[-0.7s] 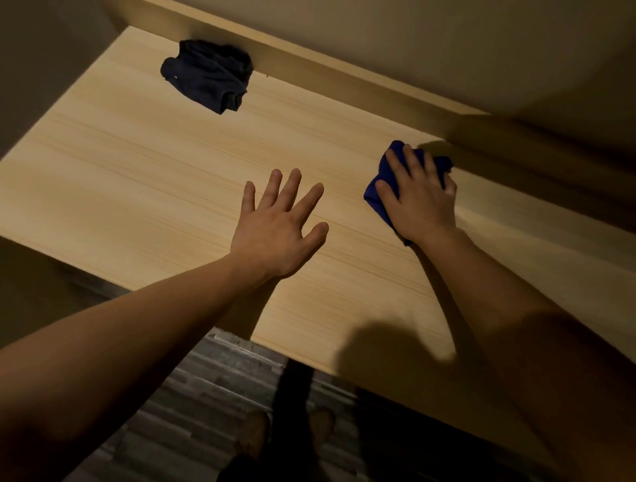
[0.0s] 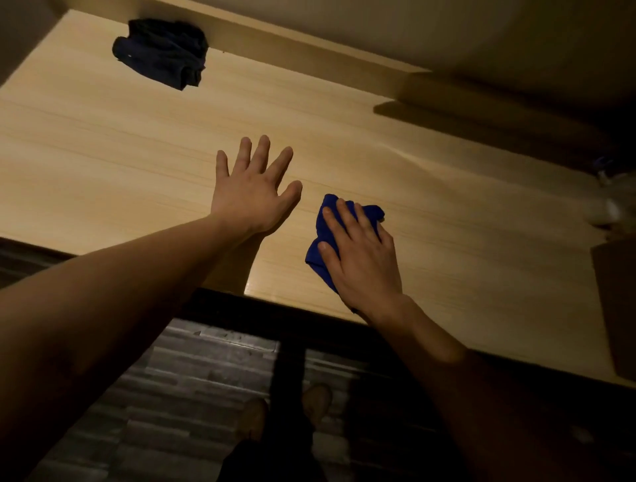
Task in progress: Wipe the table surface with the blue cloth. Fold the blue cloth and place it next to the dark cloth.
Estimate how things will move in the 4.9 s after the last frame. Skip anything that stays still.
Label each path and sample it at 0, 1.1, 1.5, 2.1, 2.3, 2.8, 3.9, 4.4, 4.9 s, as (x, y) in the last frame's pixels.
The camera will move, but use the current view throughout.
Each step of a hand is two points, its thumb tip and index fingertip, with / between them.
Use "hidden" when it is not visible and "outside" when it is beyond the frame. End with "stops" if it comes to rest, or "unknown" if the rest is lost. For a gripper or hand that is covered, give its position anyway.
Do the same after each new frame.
blue cloth: (343, 244) (390, 189) (405, 131) (400, 156) (396, 185) (379, 254) (233, 165) (148, 96) (54, 22)
left hand: (298, 178)/(287, 144) (330, 190)/(320, 152) (330, 190)/(320, 151) (330, 189)/(320, 150) (330, 189)/(319, 150) (331, 191)/(319, 153) (222, 160)/(247, 170) (118, 63)/(142, 62) outside
right hand: (325, 240)/(331, 207) (387, 170)/(388, 157) (389, 118)/(394, 107) (377, 152)/(388, 127) (373, 180)/(385, 153) (357, 253)/(369, 216) (193, 181)/(220, 107) (155, 46)/(166, 89) (69, 2)/(83, 16)

